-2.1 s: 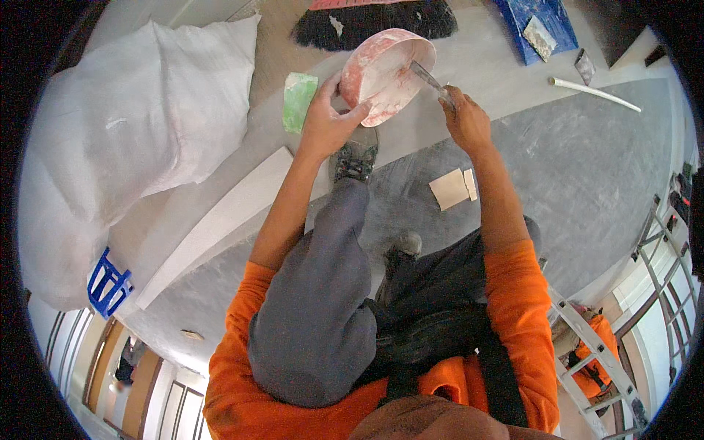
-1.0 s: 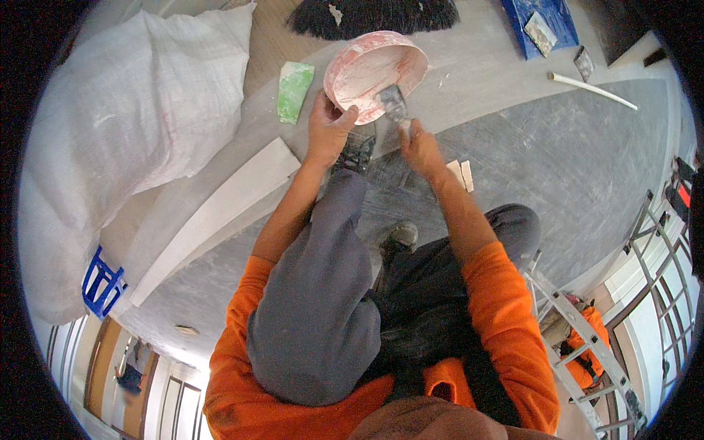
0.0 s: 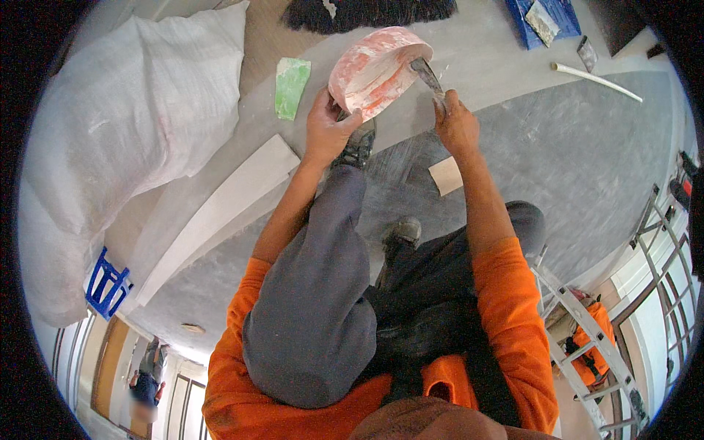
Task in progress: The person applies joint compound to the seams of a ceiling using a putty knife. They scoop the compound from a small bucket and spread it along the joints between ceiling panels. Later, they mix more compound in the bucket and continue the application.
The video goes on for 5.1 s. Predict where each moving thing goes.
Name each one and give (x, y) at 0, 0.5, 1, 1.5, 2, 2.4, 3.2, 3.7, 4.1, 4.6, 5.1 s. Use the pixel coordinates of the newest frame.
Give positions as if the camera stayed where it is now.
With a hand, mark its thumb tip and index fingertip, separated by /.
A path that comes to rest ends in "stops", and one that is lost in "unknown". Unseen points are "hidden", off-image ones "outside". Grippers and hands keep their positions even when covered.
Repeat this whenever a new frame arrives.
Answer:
small pink bucket: (380, 73) (380, 71) (380, 74) (375, 71) (378, 74) (366, 72) (370, 75) (367, 72) (362, 68) (380, 64) (381, 63)
metal putty knife: (431, 80) (435, 72) (399, 107) (421, 72) (393, 106) (393, 106) (396, 103) (390, 102) (369, 117) (403, 94) (420, 87)
left hand: (361, 109)/(346, 84) (363, 109)/(347, 83) (362, 110)/(348, 86) (360, 111)/(347, 87) (361, 113)/(345, 88) (358, 121)/(340, 94) (358, 124)/(339, 93) (357, 121)/(338, 93) (351, 113)/(333, 86) (347, 43)/(339, 34) (336, 68)/(336, 42)
right hand: (433, 105)/(447, 97) (435, 93)/(447, 87) (398, 125)/(409, 119) (424, 95)/(437, 91) (391, 122)/(400, 121) (392, 123)/(400, 126) (393, 118)/(400, 121) (391, 118)/(398, 132) (374, 130)/(381, 145) (412, 117)/(425, 102) (431, 110)/(439, 92)

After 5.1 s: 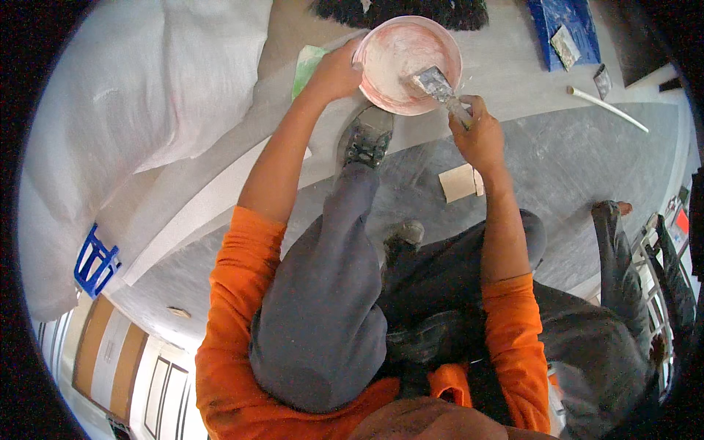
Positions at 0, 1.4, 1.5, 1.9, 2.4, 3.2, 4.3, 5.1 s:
small pink bucket: (408, 65) (415, 77) (415, 77) (416, 76) (412, 75) (412, 74) (409, 71) (407, 71)
metal putty knife: (444, 95) (436, 111) (432, 112) (409, 102) (413, 104) (407, 83) (396, 94) (404, 103)
left hand: (363, 63)/(366, 37) (394, 123)/(364, 53) (394, 123)/(364, 54) (398, 123)/(363, 56) (398, 123)/(360, 62) (398, 124)/(363, 68) (399, 120)/(352, 66) (404, 121)/(352, 66)
right hand: (452, 118)/(463, 102) (458, 128)/(454, 113) (450, 132)/(447, 117) (417, 123)/(419, 106) (422, 133)/(419, 112) (412, 109)/(412, 90) (403, 120)/(403, 100) (414, 129)/(411, 112)

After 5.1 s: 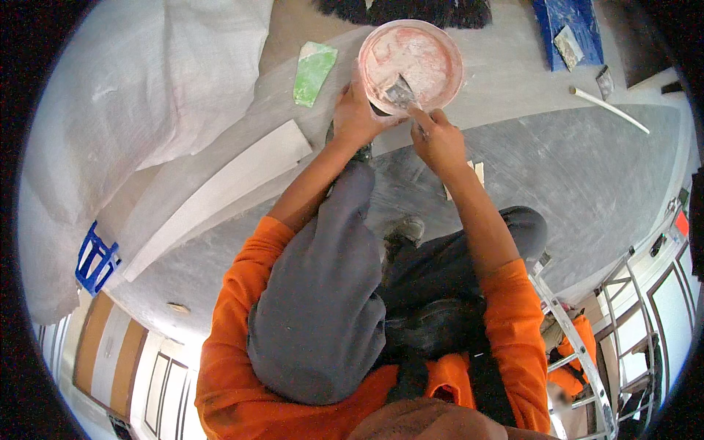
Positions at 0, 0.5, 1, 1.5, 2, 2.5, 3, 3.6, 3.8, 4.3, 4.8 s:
small pink bucket: (410, 68) (413, 70) (411, 70) (417, 74) (421, 75) (423, 77) (422, 76) (423, 71) stops
metal putty knife: (407, 100) (423, 103) (405, 89) (423, 114) (416, 86) (433, 108) (425, 68) (421, 67) (426, 103) (413, 97) (414, 98)
left hand: (406, 118)/(354, 62) (409, 113)/(366, 67) (361, 76)/(358, 55) (373, 93)/(363, 65) (385, 100)/(365, 68) (405, 126)/(373, 66) (403, 125)/(369, 66) (407, 126)/(370, 70) (403, 119)/(363, 65) stops
right hand: (417, 127)/(413, 109) (432, 126)/(431, 107) (411, 115)/(408, 100) (432, 138)/(428, 124) (424, 106)/(421, 92) (438, 133)/(437, 116) (431, 87)/(430, 72) (426, 89)/(425, 75) (435, 124)/(433, 109) (417, 120)/(416, 103) (419, 122)/(417, 106)

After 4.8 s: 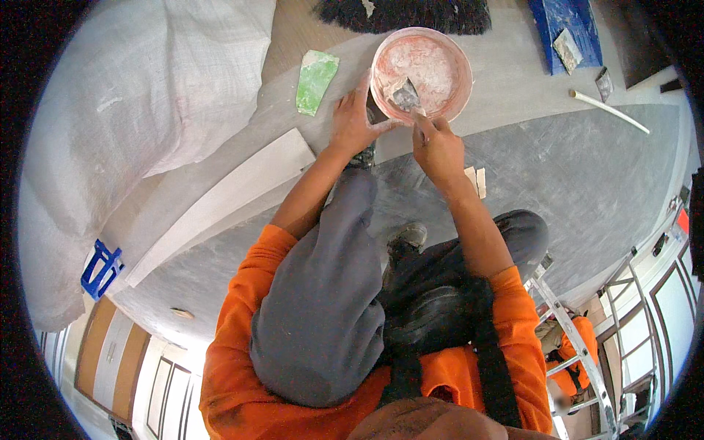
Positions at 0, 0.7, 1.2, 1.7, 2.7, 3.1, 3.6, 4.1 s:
small pink bucket: (421, 77) (420, 75) (420, 80) (420, 79) (407, 75) stops
metal putty knife: (414, 106) (415, 86) (440, 115) (427, 95) (462, 102) (480, 69) hidden hidden
green plastic scraper: (316, 81) (316, 81) (316, 81) (316, 81) (315, 85) (258, 120) hidden hidden
left hand: (400, 125)/(366, 74) (399, 123)/(366, 74) (401, 128)/(364, 72) (402, 129)/(370, 69) (325, 98)/(301, 89) (251, 155)/(243, 127) unknown
right hand: (419, 129)/(417, 113) (422, 108)/(421, 93) (449, 134)/(449, 116) (430, 115)/(431, 101) (474, 130)/(477, 119) (498, 119)/(492, 87) unknown

